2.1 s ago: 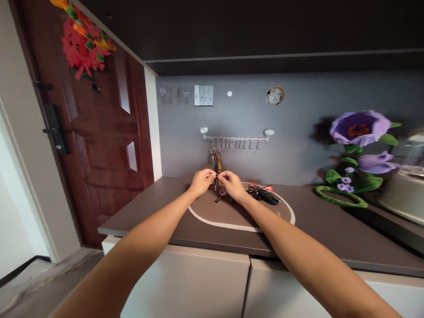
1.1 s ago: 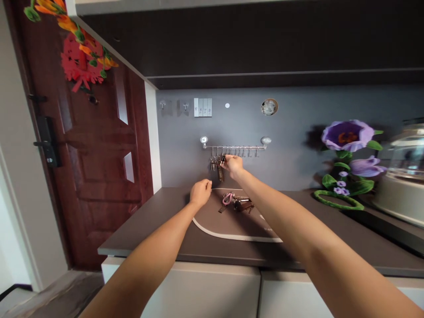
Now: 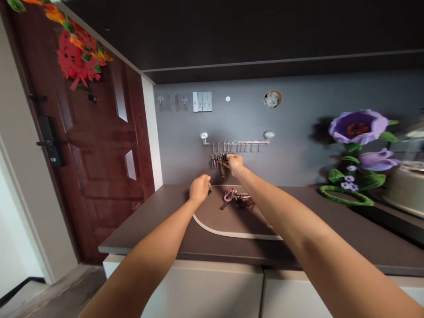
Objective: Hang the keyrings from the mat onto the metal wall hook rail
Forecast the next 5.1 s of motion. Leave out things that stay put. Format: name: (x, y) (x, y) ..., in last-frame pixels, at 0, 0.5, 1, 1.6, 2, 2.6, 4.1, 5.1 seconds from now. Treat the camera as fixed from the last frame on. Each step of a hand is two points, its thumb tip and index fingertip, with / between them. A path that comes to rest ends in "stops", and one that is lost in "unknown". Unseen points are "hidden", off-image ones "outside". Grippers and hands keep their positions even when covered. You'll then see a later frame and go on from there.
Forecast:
small keyring with black keys: (209, 191) (208, 192) (207, 191) (207, 190) (211, 191) (215, 184) (221, 181) (226, 157)
left hand: (209, 177)/(211, 183) (206, 178)/(209, 179) (204, 187)/(208, 184) (206, 188)/(207, 189) (209, 185)/(211, 187) (215, 180)/(215, 179) (218, 178)/(218, 179) (223, 188)/(223, 194)
right hand: (227, 158)/(226, 156) (227, 167)/(227, 163) (222, 187)/(220, 183) (219, 192)/(216, 190) (219, 190)/(216, 188) (219, 184)/(217, 181) (225, 177)/(225, 179) (231, 151)/(230, 151)

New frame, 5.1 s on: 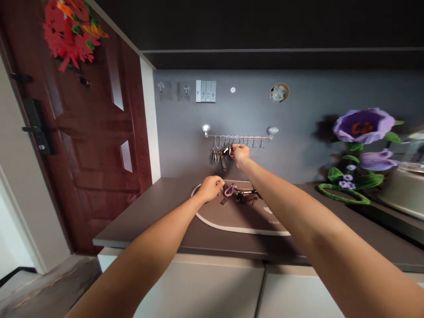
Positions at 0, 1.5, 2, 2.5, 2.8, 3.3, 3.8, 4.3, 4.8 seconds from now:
small keyring with silver keys: hidden hidden hidden hidden hidden hidden (223, 187) (223, 181) (231, 180)
left hand: (224, 183)/(224, 188) (221, 184)/(222, 186) (224, 186)/(225, 185) (225, 184)/(228, 183) (226, 181)/(229, 180) (226, 187)/(228, 188) (223, 185)/(224, 187) (224, 176)/(225, 177) (230, 173)/(230, 173)
right hand: (233, 145)/(232, 145) (233, 154)/(232, 152) (236, 158)/(234, 153) (243, 171)/(241, 167) (245, 178)/(241, 173) (242, 181)/(237, 177) (241, 181)/(236, 178) stops

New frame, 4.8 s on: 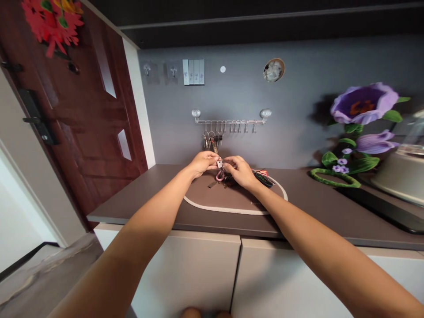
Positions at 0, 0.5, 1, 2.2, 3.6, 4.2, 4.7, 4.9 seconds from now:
small keyring with silver keys: (220, 164) (223, 167) (225, 167) (225, 135) (224, 140) stops
left hand: (219, 158)/(219, 158) (223, 160)/(223, 160) (226, 160)/(225, 160) (214, 168)/(216, 172) (214, 168)/(215, 173) (221, 171)/(220, 172) (219, 175)/(216, 180) (217, 174)/(216, 177)
right hand: (226, 164)/(223, 161) (225, 163)/(224, 164) (229, 161)/(227, 163) (229, 130)/(228, 131) (232, 138)/(230, 138) (234, 160)/(231, 157) (233, 169)/(228, 165) (232, 169)/(228, 165)

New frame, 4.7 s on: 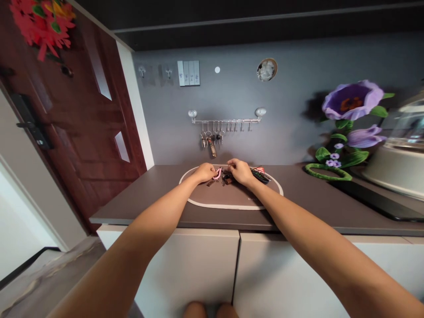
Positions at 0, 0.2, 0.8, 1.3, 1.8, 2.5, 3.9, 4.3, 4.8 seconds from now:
keyring with pink loop strap: (217, 175) (216, 173) (213, 165) (214, 153) (217, 154) (217, 159) (218, 167) (218, 164) (222, 145)
left hand: (218, 174)/(215, 178) (215, 172)/(214, 175) (212, 155)/(211, 159) (208, 144)/(212, 149) (210, 144)/(215, 149) (210, 155)/(211, 158) (222, 151)/(220, 153) (221, 152)/(220, 153) (214, 157)/(216, 160)
right hand: (231, 167)/(226, 163) (230, 167)/(225, 164) (229, 166)/(224, 164) (225, 158)/(223, 156) (223, 158)/(222, 157) (224, 155)/(222, 158) (225, 154)/(224, 156) (225, 153)/(225, 155) (230, 135)/(230, 136)

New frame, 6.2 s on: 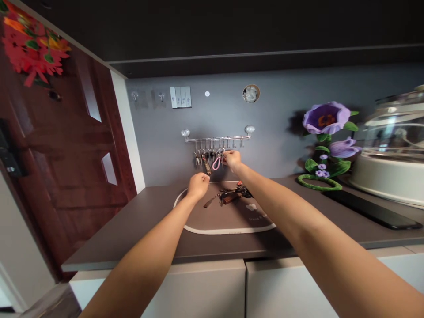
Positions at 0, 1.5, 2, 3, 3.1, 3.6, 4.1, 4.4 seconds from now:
keyring with metal tag and black key: (217, 199) (217, 199) (212, 199) (213, 191) (214, 190) (214, 185) (215, 184) (218, 184)
left hand: (209, 178)/(210, 182) (218, 198)/(212, 202) (213, 195)/(212, 196) (210, 177)/(212, 178) (210, 175)/(214, 176) (210, 172)/(214, 173) (209, 171)/(212, 172) (213, 172)/(214, 174)
right hand: (223, 153)/(223, 154) (227, 178)/(225, 177) (227, 180)/(222, 179) (223, 181)/(219, 178) (222, 181)/(218, 178) (217, 185)/(214, 184) (221, 177)/(217, 178) (226, 172)/(223, 174)

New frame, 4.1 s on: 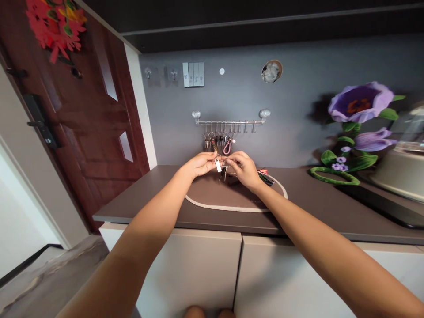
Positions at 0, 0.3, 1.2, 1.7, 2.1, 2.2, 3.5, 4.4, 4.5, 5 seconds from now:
keyring with metal tag and black key: (222, 166) (225, 166) (238, 155) (237, 140) (236, 141) (236, 142) (235, 147) stops
keyring with brown leather strap: (233, 181) (233, 181) (233, 181) (233, 181) (233, 181) (233, 181) (233, 181) (237, 177) (237, 175) (228, 163)
left hand: (217, 153)/(221, 155) (222, 155)/(222, 157) (228, 163)/(228, 166) (225, 167)/(226, 171) (224, 167)/(226, 171) (224, 167)/(226, 171) (230, 172)/(231, 173) (235, 177)/(232, 179) (233, 173)/(231, 176) (221, 156)/(225, 157)
right hand: (228, 160)/(225, 161) (234, 155)/(231, 157) (242, 143)/(241, 147) (239, 129)/(241, 131) (238, 131)/(240, 132) (238, 132)/(240, 133) (238, 145)/(237, 140) (245, 164)/(241, 160) stops

